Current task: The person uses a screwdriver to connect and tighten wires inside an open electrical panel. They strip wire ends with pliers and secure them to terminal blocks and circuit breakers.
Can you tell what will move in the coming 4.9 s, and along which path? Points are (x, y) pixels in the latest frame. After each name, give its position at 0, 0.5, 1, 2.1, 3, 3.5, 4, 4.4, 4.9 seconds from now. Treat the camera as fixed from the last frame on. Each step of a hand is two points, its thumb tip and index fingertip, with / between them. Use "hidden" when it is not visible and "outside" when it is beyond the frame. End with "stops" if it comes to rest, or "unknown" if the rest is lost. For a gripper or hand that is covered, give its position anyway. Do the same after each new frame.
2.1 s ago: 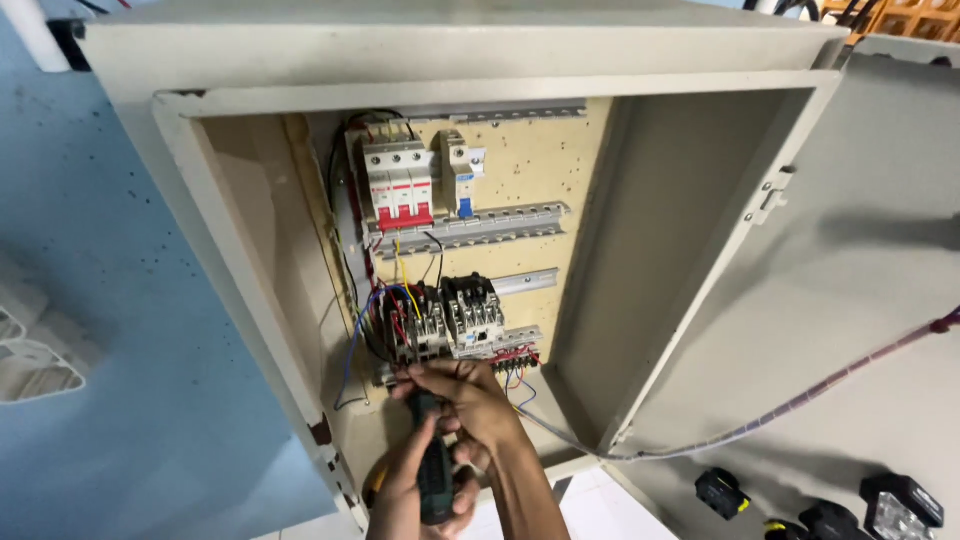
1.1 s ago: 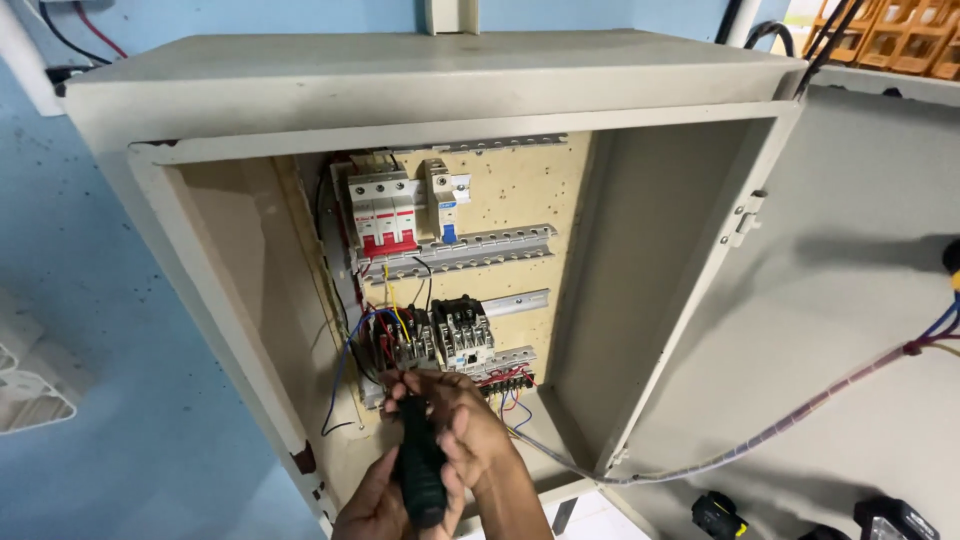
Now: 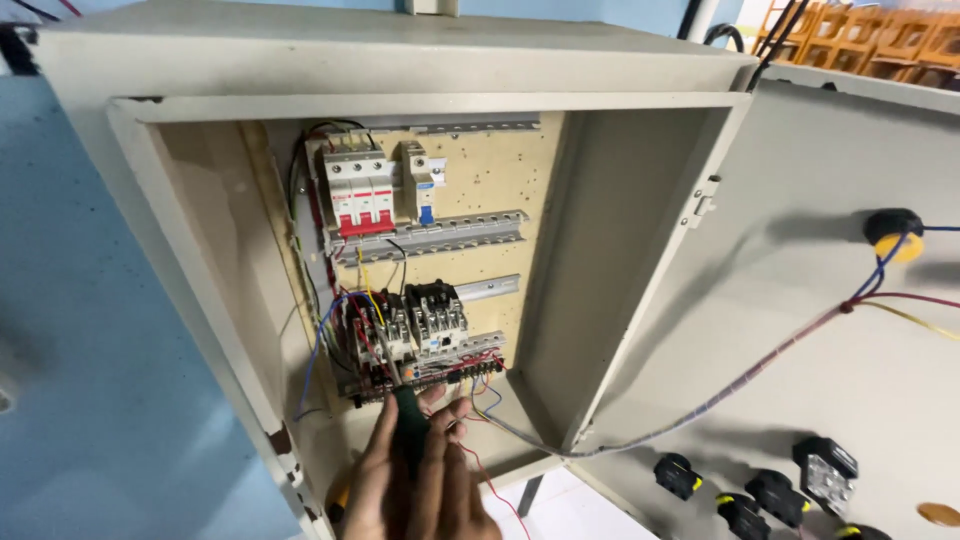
green-handled screwdriver: (406, 405) (401, 415) (407, 408) (443, 442) outside outside (552, 537) (522, 456) (522, 452)
long blue wire: (324, 321) (324, 321) (324, 321) hidden (417, 349) (420, 356) (428, 356) (441, 354) (451, 352)
left hand: (396, 394)/(433, 397) (386, 417)/(428, 385) (385, 414)/(427, 411) (396, 357)/(402, 353) (477, 377)/(486, 380) (473, 382)/(480, 375) (468, 375)/(474, 373) (473, 360)/(470, 359) (472, 356)/(476, 357)
right hand: (405, 429)/(436, 425) (391, 474)/(448, 426) (444, 448)/(405, 468) (479, 494)/(488, 433) outside outside outside (540, 492)/(546, 485) (536, 484)/(545, 473)

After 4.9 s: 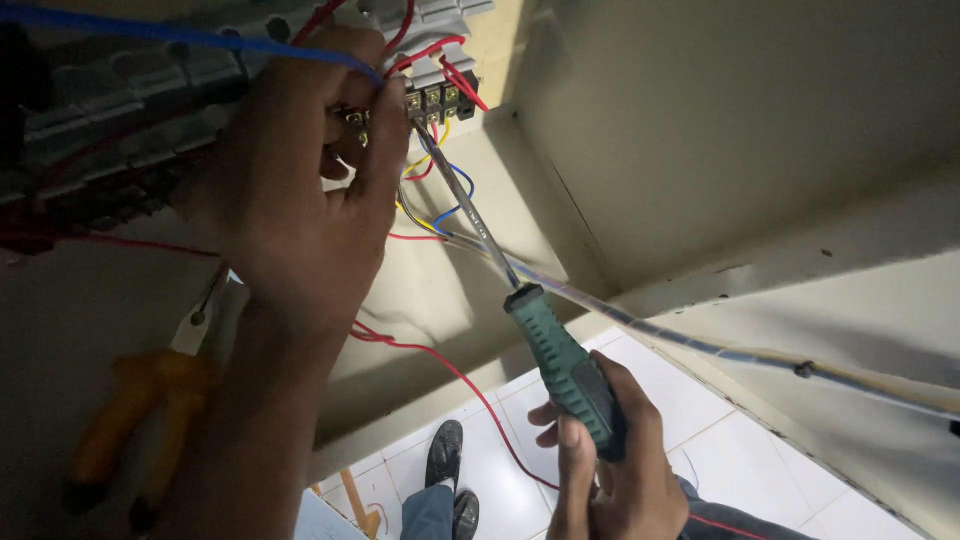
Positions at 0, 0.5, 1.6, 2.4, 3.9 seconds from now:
green-handled screwdriver: (531, 309) (533, 315) (556, 312) (519, 285) (507, 279)
long blue wire: (187, 35) (194, 38) (199, 95) (210, 70) (215, 31)
left hand: (375, 71)/(390, 74) (375, 75)/(385, 79) (397, 93)/(407, 95) (405, 115)/(379, 100) (422, 105)/(419, 113)
right hand: (573, 412)/(585, 364) (575, 416)/(594, 367) (587, 410)/(619, 360) (543, 372)/(539, 331) (447, 98)/(417, 67)

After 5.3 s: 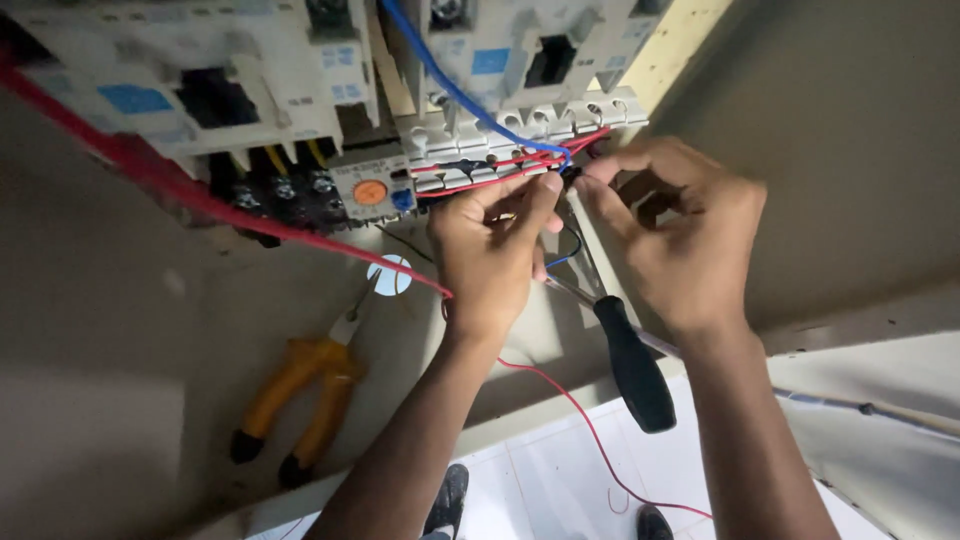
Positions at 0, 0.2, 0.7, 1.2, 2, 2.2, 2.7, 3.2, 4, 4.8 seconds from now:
long blue wire: (450, 89) (466, 107) (475, 118) (532, 129) (547, 134) (563, 127) (548, 122) (559, 122) (541, 112) (477, 111)
left hand: (556, 179)/(556, 175) (565, 178)/(565, 176) (561, 181)/(572, 180) (555, 194)/(564, 187) (566, 202)/(568, 211) (568, 197)/(564, 206) (536, 188)/(531, 187) (521, 182)/(528, 198) (574, 203)/(544, 253) (557, 146)/(555, 168)
right hand: (583, 168)/(588, 185) (587, 171)/(584, 167) (590, 176)/(586, 162) (595, 169)/(595, 179) (582, 189)/(578, 202) (592, 174)/(590, 190) (588, 168)/(578, 180) (590, 168)/(582, 173) (589, 179)/(577, 183) (567, 177)/(556, 199)

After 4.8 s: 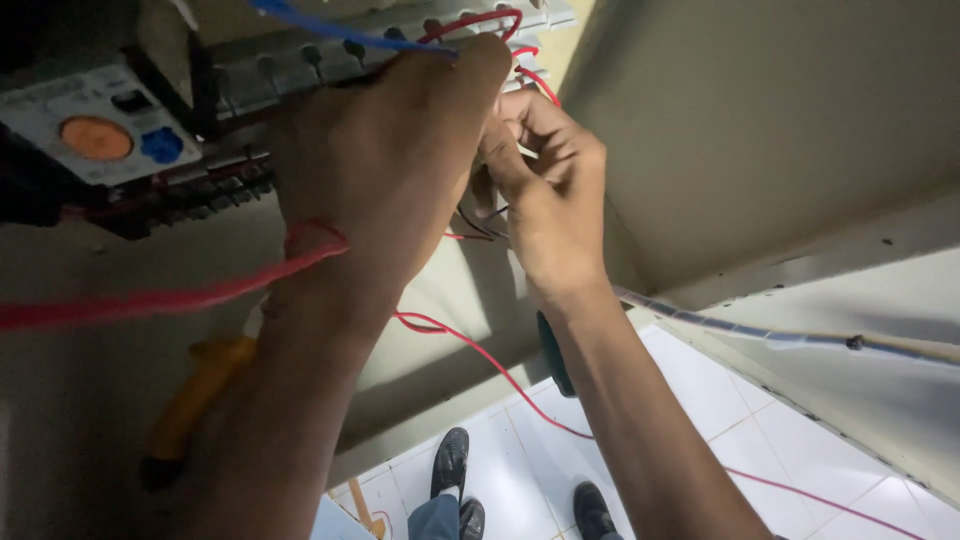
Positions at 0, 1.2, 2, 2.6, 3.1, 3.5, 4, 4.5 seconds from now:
long blue wire: (353, 36) hidden (275, 82) (250, 88) (223, 216) (293, 67) (290, 114) (283, 113)
left hand: (469, 75)/(466, 102) (473, 52)/(438, 123) (462, 99)/(439, 112) (421, 175)/(375, 242) (438, 175)/(419, 188) (469, 151)/(482, 144) (465, 115)/(457, 118) (467, 122)/(452, 128)
right hand: (483, 113)/(475, 142) (492, 113)/(487, 153) (475, 122)/(467, 152) (483, 139)/(480, 130) (502, 129)/(497, 100) (474, 98)/(517, 114) (499, 159)/(509, 145) (473, 160)/(480, 145)

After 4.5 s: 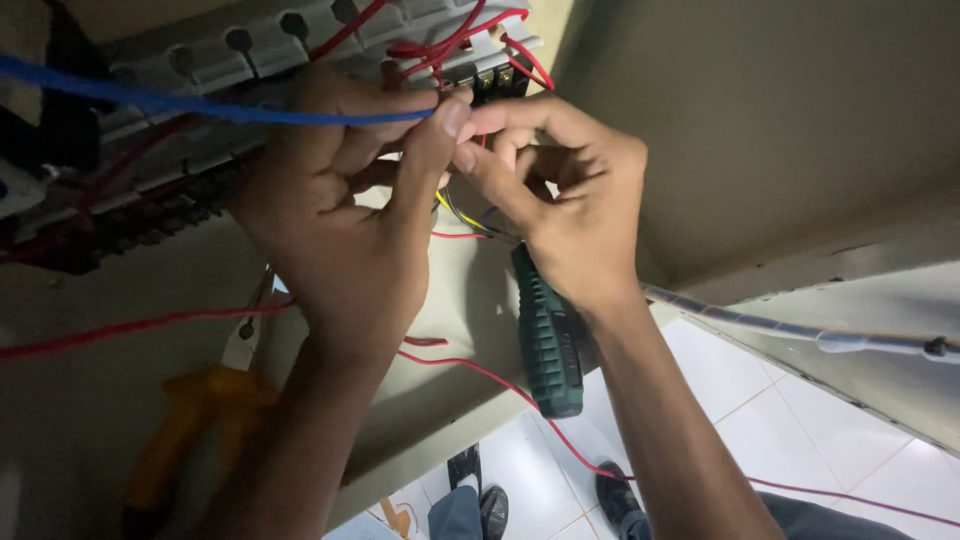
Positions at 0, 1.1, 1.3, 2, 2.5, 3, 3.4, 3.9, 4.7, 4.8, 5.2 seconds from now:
green-handled screwdriver: (528, 270) (528, 270) (528, 270) (528, 270) (523, 272) (607, 352) (664, 362) (587, 302) (572, 298) (573, 295) (569, 304)
long blue wire: (218, 110) (259, 106) (272, 144) (250, 210) (202, 202) (92, 122) (80, 100) (60, 112) (61, 102) (57, 100) (61, 110)
left hand: (446, 102)/(428, 110) (460, 65)/(496, 79) (479, 76)/(490, 96) (455, 94)/(439, 133) (443, 91)/(446, 114) (419, 78)/(411, 100) (408, 74)/(417, 103) (416, 73)/(402, 123) (420, 68)/(414, 101) (418, 65)/(417, 97) (422, 66)/(415, 87)
right hand: (459, 146)/(466, 128) (522, 125)/(515, 156) (509, 131)/(508, 150) (488, 130)/(467, 92) (485, 356)/(547, 310) (626, 469)/(641, 414) (699, 513)/(719, 450) (604, 418)/(616, 363) (584, 404)/(601, 359) (585, 406)/(604, 353) (584, 415)/(617, 338)

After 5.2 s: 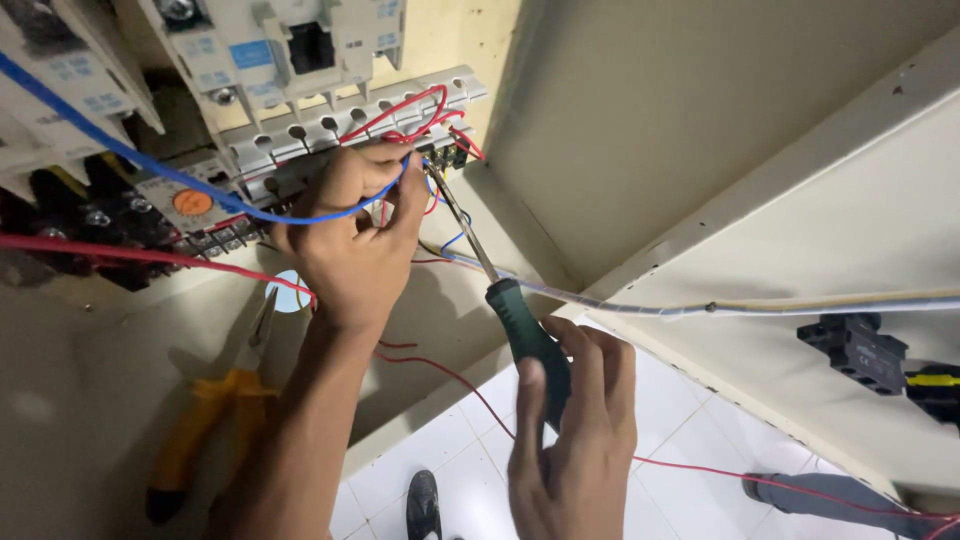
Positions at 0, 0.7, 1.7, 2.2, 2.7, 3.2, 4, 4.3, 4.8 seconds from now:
green-handled screwdriver: (507, 299) (507, 317) (522, 309) (526, 307) (525, 307) (523, 306) (542, 295) stops
long blue wire: (180, 179) (219, 202) (268, 231) (255, 236) (258, 218) (246, 219) (251, 213) stops
left hand: (407, 151)/(403, 164) (416, 161)/(421, 189) (415, 178)/(418, 179) (401, 174)/(402, 195) (417, 183)/(417, 204) (408, 185)/(405, 197) (395, 190)/(403, 193) (405, 182)/(402, 189) (409, 171)/(400, 197)
right hand: (521, 368)/(540, 321) (535, 360)/(529, 342) (522, 364)/(559, 322) (533, 347)/(553, 326) (527, 363)/(570, 320) (540, 356)/(553, 330) (568, 329)/(571, 317) (569, 342)/(590, 317) (551, 338)/(569, 316)

